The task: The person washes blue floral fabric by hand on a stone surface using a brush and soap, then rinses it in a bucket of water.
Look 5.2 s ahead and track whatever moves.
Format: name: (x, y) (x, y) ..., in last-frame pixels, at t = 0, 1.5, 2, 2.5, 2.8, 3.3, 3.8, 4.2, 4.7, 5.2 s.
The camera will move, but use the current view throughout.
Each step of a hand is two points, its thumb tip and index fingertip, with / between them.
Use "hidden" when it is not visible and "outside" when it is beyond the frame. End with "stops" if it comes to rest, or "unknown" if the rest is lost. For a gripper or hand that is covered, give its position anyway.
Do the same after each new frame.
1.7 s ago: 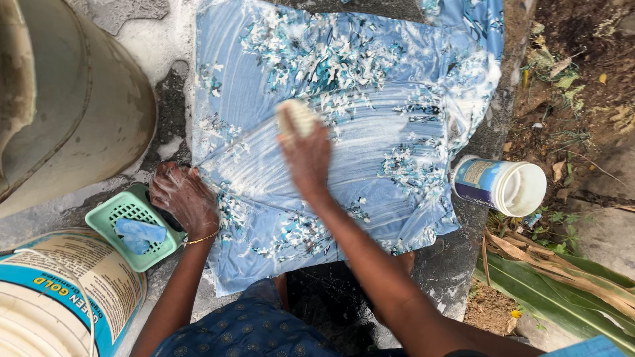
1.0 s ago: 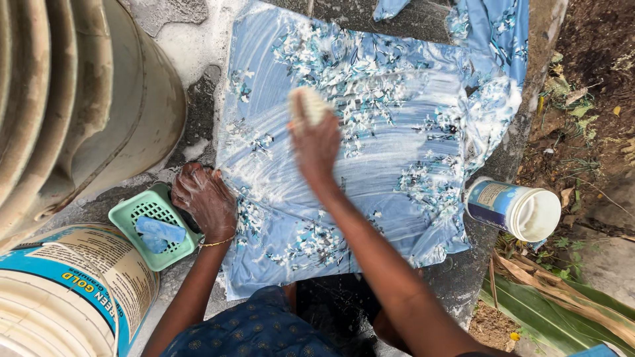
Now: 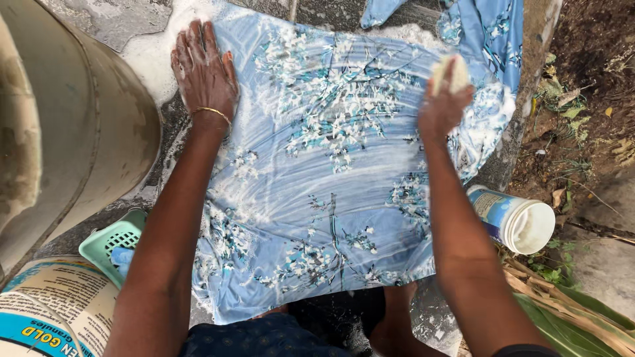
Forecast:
blue floral garment: (327, 169) (329, 166) (329, 160) (331, 169) (326, 171) (337, 167) (336, 168) (332, 162) (323, 164) (340, 155)
cream oval scrub brush: (450, 77) (380, 50) (479, 70) (386, 90) (411, 104) (477, 146) (370, 140) (294, 118) (442, 68) outside
left hand: (226, 53)/(205, 18) (182, 61)/(189, 45) (175, 60)/(184, 39) (168, 70)/(180, 53) (166, 69)/(175, 47) (172, 56)/(176, 41) (161, 55)/(160, 38) (162, 53)/(163, 37) (176, 41)/(171, 25) (171, 33)/(160, 21)
right hand: (429, 76)/(450, 61) (358, 60)/(380, 27) (451, 63)/(479, 39) (383, 92)/(394, 101) (381, 110)/(405, 82) (444, 135)/(475, 115) (351, 153)/(367, 123) (282, 133)/(293, 102) (398, 73)/(429, 48) outside

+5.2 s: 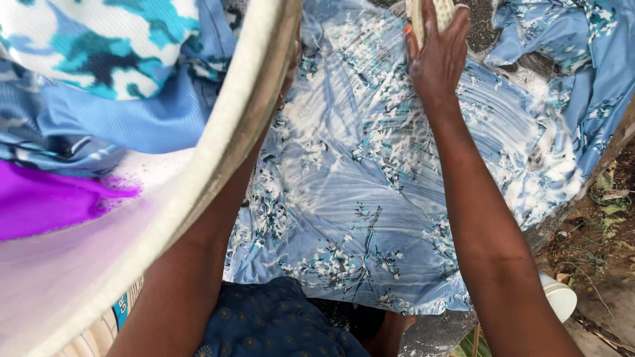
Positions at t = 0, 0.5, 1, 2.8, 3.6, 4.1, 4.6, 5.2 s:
blue floral garment: (382, 174) (371, 172) (377, 173) (304, 211) (313, 285) (322, 261) (405, 199) (438, 355)
cream oval scrub brush: (431, 15) (332, 9) (315, 82) (337, 178) (381, 258) (331, 250) (334, 274) (465, 272)
left hand: (274, 26)/(268, 14) (267, 37)/(260, 22) (296, 24)/(298, 11) (345, 100)/(342, 69) (250, 253)/(256, 229) (395, 228)/(393, 190) (384, 202)/(367, 167) outside/(414, 335)
right hand: (390, 25)/outside (321, 49)/(320, 10) (322, 107)/(315, 76) (313, 191)/(333, 165) (363, 272)/(404, 257) (322, 273)/(336, 221) (327, 298)/(323, 247) (488, 282)/(477, 246)

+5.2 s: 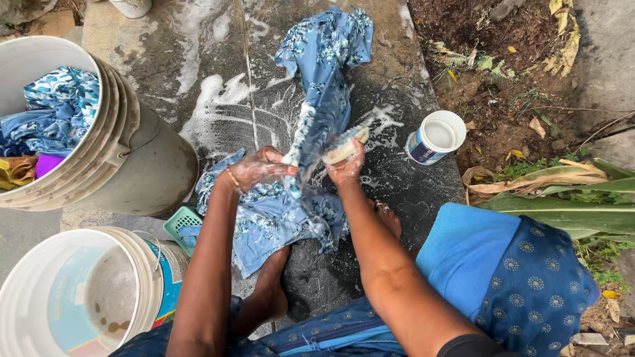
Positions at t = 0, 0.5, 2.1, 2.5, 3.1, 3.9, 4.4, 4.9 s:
blue floral garment: (303, 164) (281, 133) (288, 169) (296, 163) (295, 163) (281, 167) (281, 157) (279, 154)
cream oval scrub brush: (345, 147) (413, 108) (357, 139) (265, 184) (258, 181) (290, 154) stops
left hand: (281, 170)/(293, 168) (198, 159)/(202, 158) (255, 192)/(247, 172) (259, 191)/(246, 176) (257, 192)/(243, 178) (252, 190)/(238, 173) (252, 192)/(240, 177) (249, 189)/(234, 171)
right hand: (357, 139)/(342, 133) (420, 107)/(415, 102) (337, 150)/(337, 128) (269, 180)/(264, 164) (258, 177)/(260, 166) (290, 143)/(276, 134) unknown

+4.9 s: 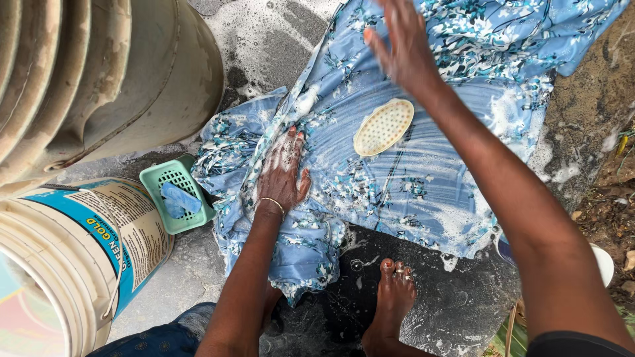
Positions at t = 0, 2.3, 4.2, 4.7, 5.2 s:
blue floral garment: (377, 154) (372, 120) (379, 155) (382, 152) (389, 148)
cream oval scrub brush: (383, 127) hidden (534, 187) (438, 111) (315, 124)
left hand: (304, 172)/(297, 132) (287, 138)/(282, 102) (296, 152)/(295, 116) (301, 152)/(301, 115) (299, 149)/(300, 113)

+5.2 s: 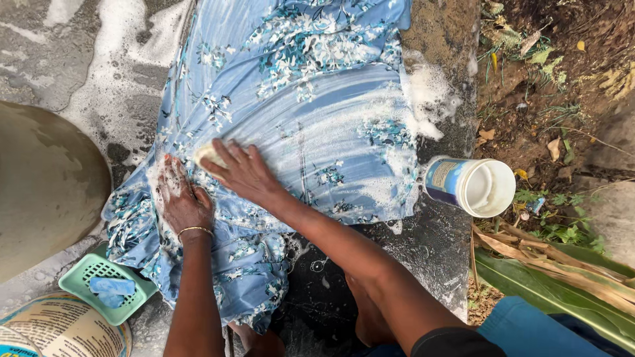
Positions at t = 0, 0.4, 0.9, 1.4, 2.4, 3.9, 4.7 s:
blue floral garment: (278, 149) (273, 149) (272, 145) (278, 140) (264, 176) (280, 192) (271, 202)
cream oval scrub brush: (213, 156) (428, 53) (314, 47) (396, 71) (430, 178) (239, 193) (238, 141)
left hand: (193, 189)/(174, 157) (193, 188)/(175, 157) (193, 183)/(174, 153) (185, 109)/(154, 101) (74, 193)/(70, 171) (237, 215)/(195, 172) (223, 211)/(183, 178)
right hand: (226, 172)/(212, 144) (410, 50)/(444, 40) (306, 65)/(308, 42) (382, 74)/(413, 47) (414, 203)/(437, 155) (249, 200)/(253, 181) (247, 156)/(250, 135)

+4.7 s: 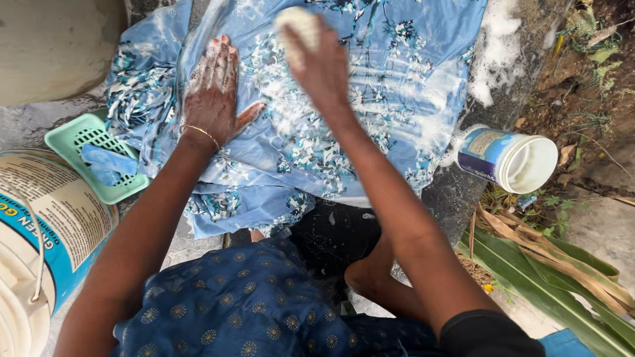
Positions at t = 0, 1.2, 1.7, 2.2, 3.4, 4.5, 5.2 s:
blue floral garment: (317, 114) (324, 87) (308, 86) (306, 85) (314, 95) (333, 86) (337, 99)
cream oval scrub brush: (298, 33) (232, 29) outside outside (448, 68) (453, 58) (438, 213)
left hand: (263, 105)/(227, 49) (264, 98)/(217, 41) (254, 97)/(210, 38) (232, 78)/(194, 33) (217, 74)/(202, 33) outside (186, 101)/(179, 95)
right hand: (300, 56)/(314, 31) (248, 48)/(251, 4) (318, 8)/outside outside (429, 65)/(467, 55) (435, 57)/(470, 49) (423, 214)/(433, 183)

